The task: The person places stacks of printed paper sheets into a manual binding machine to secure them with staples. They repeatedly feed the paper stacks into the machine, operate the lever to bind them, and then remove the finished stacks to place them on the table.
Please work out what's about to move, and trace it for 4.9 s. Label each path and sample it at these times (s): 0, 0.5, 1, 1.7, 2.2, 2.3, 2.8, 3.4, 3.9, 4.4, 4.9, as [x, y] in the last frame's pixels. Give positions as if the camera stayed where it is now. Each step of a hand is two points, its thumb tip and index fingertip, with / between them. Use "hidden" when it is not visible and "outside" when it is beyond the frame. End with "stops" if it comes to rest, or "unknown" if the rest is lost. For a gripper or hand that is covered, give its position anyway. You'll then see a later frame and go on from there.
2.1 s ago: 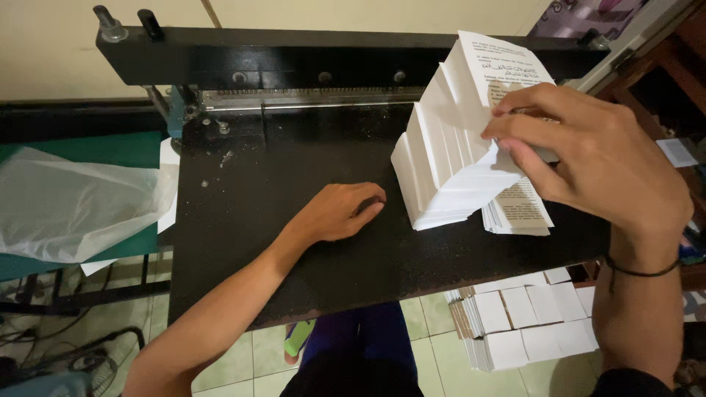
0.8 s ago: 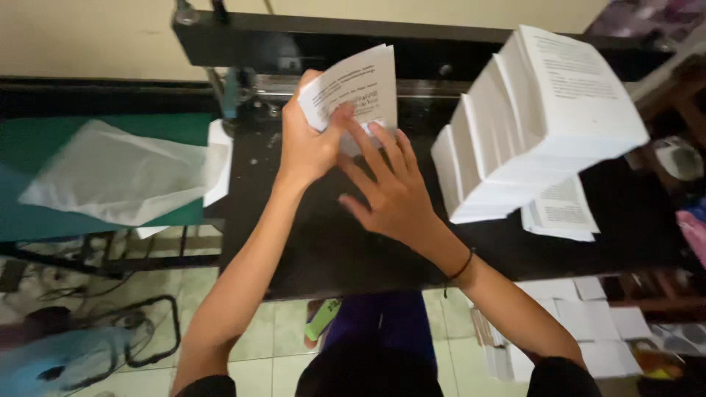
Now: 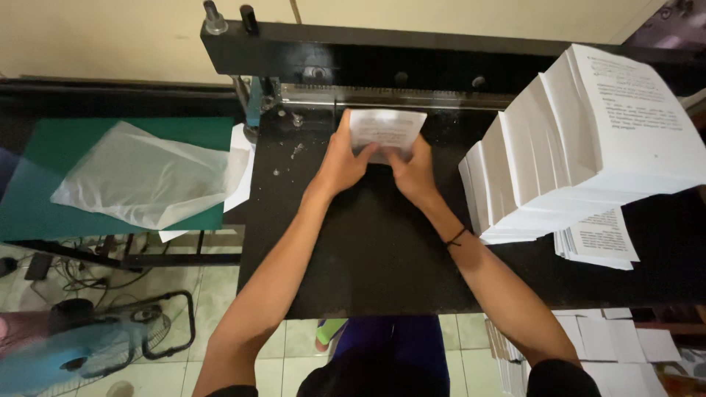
small bundle of printed sheets: [386, 132] [377, 139] [362, 123] [361, 123] [363, 124] [365, 135] [356, 121] [646, 309] [623, 236] [612, 239] [612, 239]
left hand: [380, 144]/[368, 117] [364, 150]/[342, 115] [355, 157]/[355, 151] [351, 152]/[352, 148] [359, 151]/[355, 136] [359, 135]/[347, 116] [347, 107]/[353, 107] [468, 232]/[483, 213] [456, 220]/[463, 202] [462, 229]/[466, 217] [462, 231]/[467, 218]
right hand: [382, 150]/[387, 131] [387, 155]/[405, 136] [374, 134]/[386, 122] [373, 133]/[387, 118] [375, 136]/[389, 122] [376, 143]/[387, 129] [367, 144]/[371, 110] [638, 324]/[678, 295] [640, 225]/[628, 226] [646, 163]/[639, 155] [627, 165]/[610, 151]

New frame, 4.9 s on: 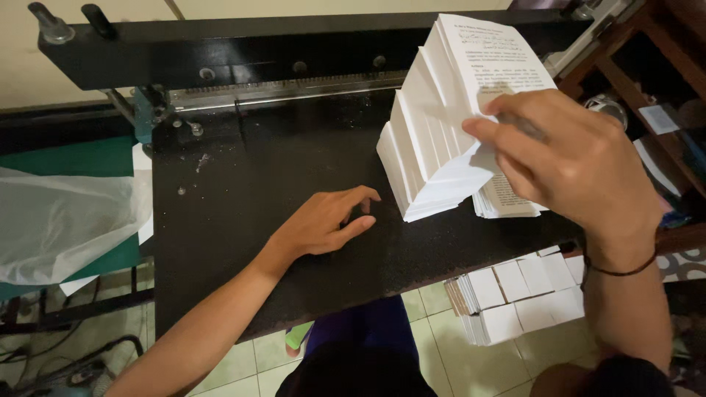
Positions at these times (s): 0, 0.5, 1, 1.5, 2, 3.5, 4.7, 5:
small bundle of printed sheets: [499, 66] [498, 65] [502, 63] [570, 27] [280, 115] [274, 129] [268, 120] [268, 121]
left hand: [373, 218]/[379, 202] [374, 216]/[378, 201] [374, 217]/[379, 202] [342, 197]/[355, 174] [260, 125]/[242, 101] [276, 167]/[264, 144] [259, 158]/[258, 151] [257, 161]/[254, 153]
right hand: [493, 130]/[474, 120] [509, 131]/[484, 125] [503, 114]/[515, 99] [637, 81]/[637, 48] [287, 160]/[303, 139] [288, 149]/[301, 124] [288, 137]/[296, 116] [287, 138]/[296, 117]

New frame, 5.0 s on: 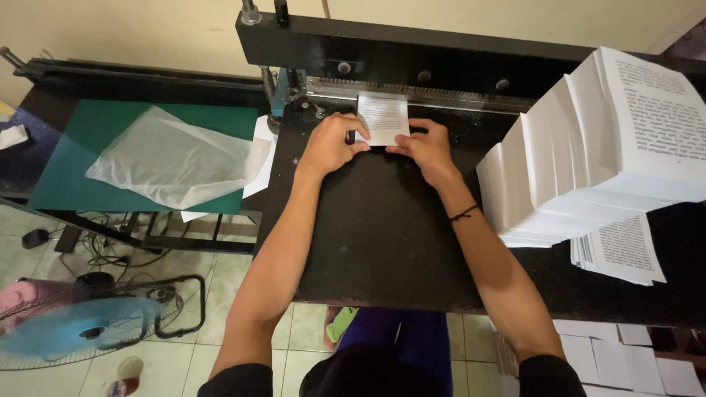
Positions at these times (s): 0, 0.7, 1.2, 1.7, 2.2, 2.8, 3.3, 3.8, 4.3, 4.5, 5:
small bundle of printed sheets: [384, 118] [383, 119] [382, 120] [384, 131] [378, 123] [546, 305] [648, 247] [628, 246] stops
small bundle of printed sheets: [657, 112] [657, 112] [657, 112] [657, 112] [657, 112] [657, 112] [657, 112] [657, 112] [633, 102] [629, 101] [625, 100]
left hand: [367, 150]/[368, 142] [369, 151]/[369, 141] [368, 151]/[369, 141] [376, 126]/[361, 102] [372, 109]/[371, 92] [454, 200]/[473, 177] [455, 192]/[460, 176] [512, 191]/[521, 180] [561, 139]/[586, 93] [557, 140]/[584, 96] [550, 146]/[584, 99]
right hand: [397, 137]/[409, 120] [397, 138]/[409, 121] [397, 136]/[410, 121] [391, 150]/[397, 134] [386, 143]/[393, 116] [562, 315]/[575, 274] [595, 233]/[619, 209] outside [624, 155]/[646, 123] [610, 160]/[634, 125] [610, 156]/[627, 127]

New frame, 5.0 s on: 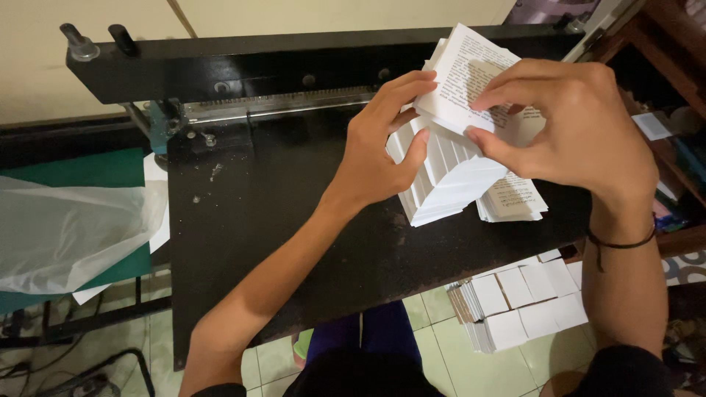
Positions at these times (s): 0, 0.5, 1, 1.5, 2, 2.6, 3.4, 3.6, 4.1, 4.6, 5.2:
small bundle of printed sheets: [471, 79] [472, 79] [470, 78] [475, 78] [479, 44] [273, 146] [279, 141] [275, 129] [289, 151] [286, 136] [284, 133]
left hand: [422, 134]/[434, 88] [419, 135]/[432, 87] [420, 133]/[431, 86] [416, 129]/[426, 71] [330, 72]/[379, 42] [269, 151]/[251, 132] [274, 149]/[253, 129] [250, 149]/[223, 138] [267, 163]/[256, 146] [278, 133]/[265, 123] [282, 162]/[266, 153]
right hand: [470, 133]/[475, 106] [475, 126]/[474, 107] [478, 131]/[474, 110] [494, 121]/[475, 90] [468, 172]/[468, 116] [275, 168]/[281, 138] [290, 164]/[293, 139] [303, 135]/[314, 121] [305, 157]/[312, 141] [298, 159]/[300, 137] [300, 162]/[309, 132]

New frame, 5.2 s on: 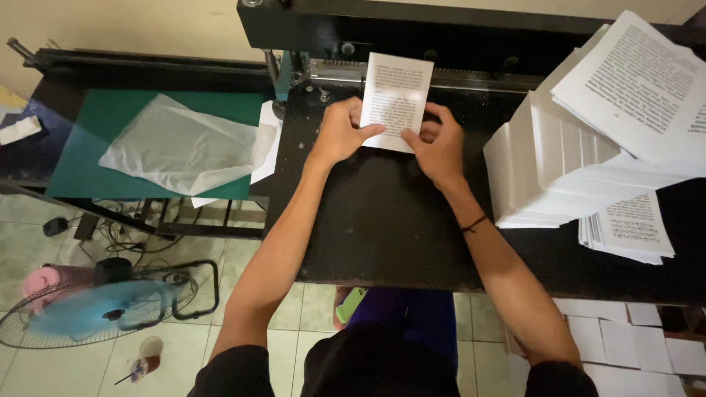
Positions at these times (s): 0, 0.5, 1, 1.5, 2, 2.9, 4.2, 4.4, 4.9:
small bundle of printed sheets: [395, 103] [388, 108] [387, 97] [388, 97] [389, 98] [389, 99] [364, 90] [416, 138] outside
left hand: [386, 130]/[374, 118] [385, 143]/[377, 118] [381, 129]/[383, 126] [381, 128]/[381, 125] [374, 129]/[375, 127] [374, 131]/[375, 126] [364, 93]/[366, 70] [395, 109]/[406, 116] [491, 197]/[496, 187]
right hand: [402, 134]/[419, 107] [401, 121]/[416, 104] [400, 111]/[413, 95] [400, 119]/[411, 93] [400, 121]/[413, 93] [401, 115]/[414, 94] [372, 137]/[381, 67] [426, 163]/[444, 102] outside

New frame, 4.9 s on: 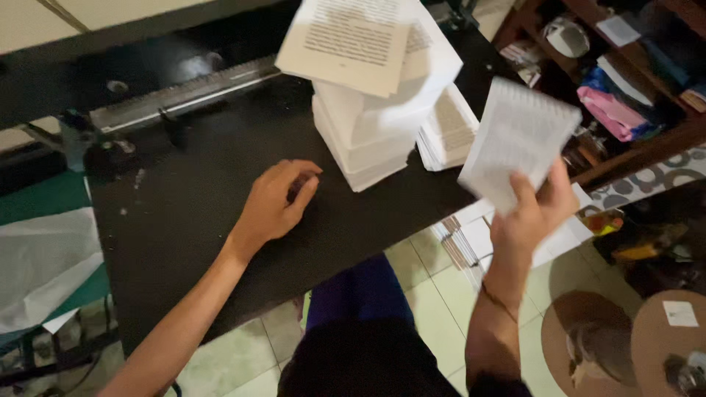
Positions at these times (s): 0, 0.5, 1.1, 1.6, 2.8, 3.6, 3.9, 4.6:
small bundle of printed sheets: [518, 146] [446, 135] [440, 142] stops
small bundle of printed sheets: [347, 39] [347, 39] [347, 39] [349, 38] [198, 140] [218, 115] [218, 115] [208, 118]
left hand: [318, 180]/[321, 168] [279, 148]/[284, 146] [299, 161]/[306, 155] [303, 167]/[308, 157] [135, 129]/[159, 104] [213, 135]/[176, 105] [208, 139]/[179, 104] [205, 143]/[187, 141]
right hand: [512, 179]/[541, 147] [434, 114]/[449, 89] [390, 101]/[389, 77] [367, 91]/[356, 62] [255, 216]/[225, 209] [214, 139]/[212, 111] [223, 142]/[216, 115] [229, 139]/[234, 102]

